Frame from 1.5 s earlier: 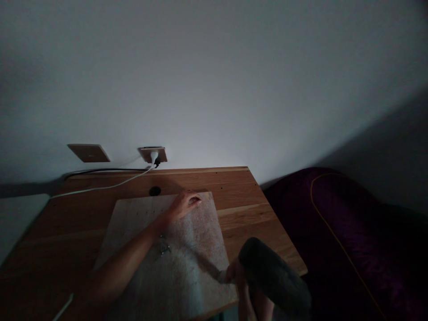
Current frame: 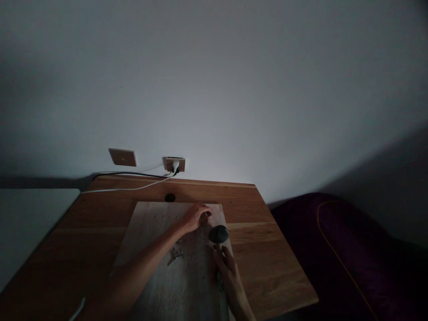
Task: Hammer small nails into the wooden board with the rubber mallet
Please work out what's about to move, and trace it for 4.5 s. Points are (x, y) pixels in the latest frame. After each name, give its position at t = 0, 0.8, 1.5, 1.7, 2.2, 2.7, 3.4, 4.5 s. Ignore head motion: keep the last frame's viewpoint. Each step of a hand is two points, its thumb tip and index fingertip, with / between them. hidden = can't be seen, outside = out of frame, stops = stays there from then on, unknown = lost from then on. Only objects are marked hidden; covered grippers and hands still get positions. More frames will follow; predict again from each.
black rubber mallet: (219, 251) (221, 225) (224, 226) (219, 227) (222, 227) stops
right hand: (215, 251)/(212, 255) (216, 222)/(215, 226) (220, 222)/(219, 227) (215, 223)/(215, 229) (218, 225)/(217, 228) (221, 225)/(220, 232) stops

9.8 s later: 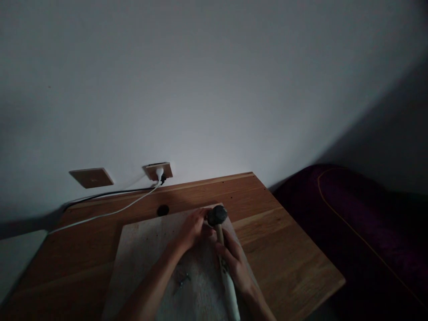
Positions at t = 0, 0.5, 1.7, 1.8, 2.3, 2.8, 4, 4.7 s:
left hand: (210, 229)/(217, 211) (210, 229)/(216, 212) (209, 226)/(215, 215) (207, 227)/(213, 214) (172, 262)/(184, 256) (171, 260)/(185, 255) (197, 223)/(203, 213) (198, 223)/(206, 216)

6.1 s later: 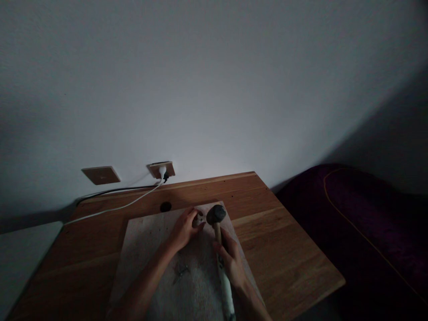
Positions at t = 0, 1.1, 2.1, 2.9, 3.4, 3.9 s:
black rubber mallet: (218, 235) (209, 232) (212, 231) (205, 234) (210, 233) (212, 235)
left hand: (202, 222)/(203, 217) (204, 226)/(203, 211) (201, 220)/(201, 224) (200, 226)/(204, 216) (203, 224)/(205, 217) (208, 230)/(204, 208)
right hand: (215, 241)/(213, 225) (203, 239)/(202, 225) (208, 238)/(207, 225) (201, 242)/(200, 229) (205, 238)/(205, 226) (206, 240)/(206, 233)

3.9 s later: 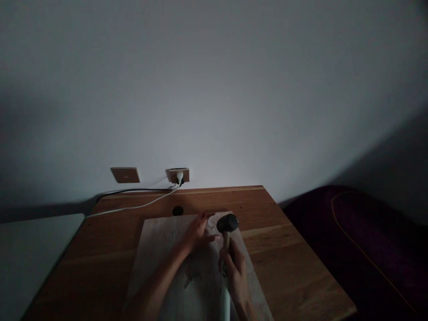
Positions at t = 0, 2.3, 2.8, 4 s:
black rubber mallet: (226, 243) (236, 260) (235, 259) (223, 245)
left hand: (219, 238)/(216, 216) (202, 229)/(204, 228) stops
right hand: (221, 246)/(219, 240) (231, 264)/(231, 257) (229, 265)/(230, 258) (218, 246)/(219, 246)

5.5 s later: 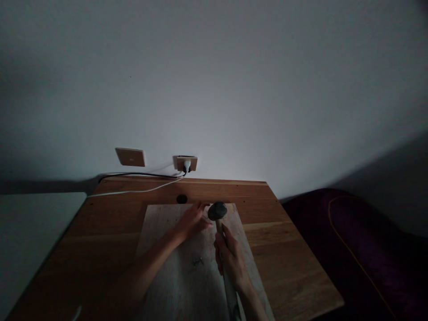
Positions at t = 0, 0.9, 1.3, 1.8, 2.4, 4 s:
black rubber mallet: (220, 232) (221, 233) (216, 232) (229, 245) stops
small metal nail: (205, 209) (207, 209) (211, 212) (215, 215) (219, 215) (219, 215)
left hand: (209, 225)/(211, 207) (209, 223)/(212, 209) (207, 225)/(212, 207) (209, 220)/(214, 215) (199, 264)/(204, 262) (197, 218)/(199, 221)
right hand: (215, 233)/(213, 230) (217, 233)/(215, 228) (211, 232)/(209, 227) (224, 244)/(221, 242) (228, 251)/(222, 240) (228, 253)/(224, 240)

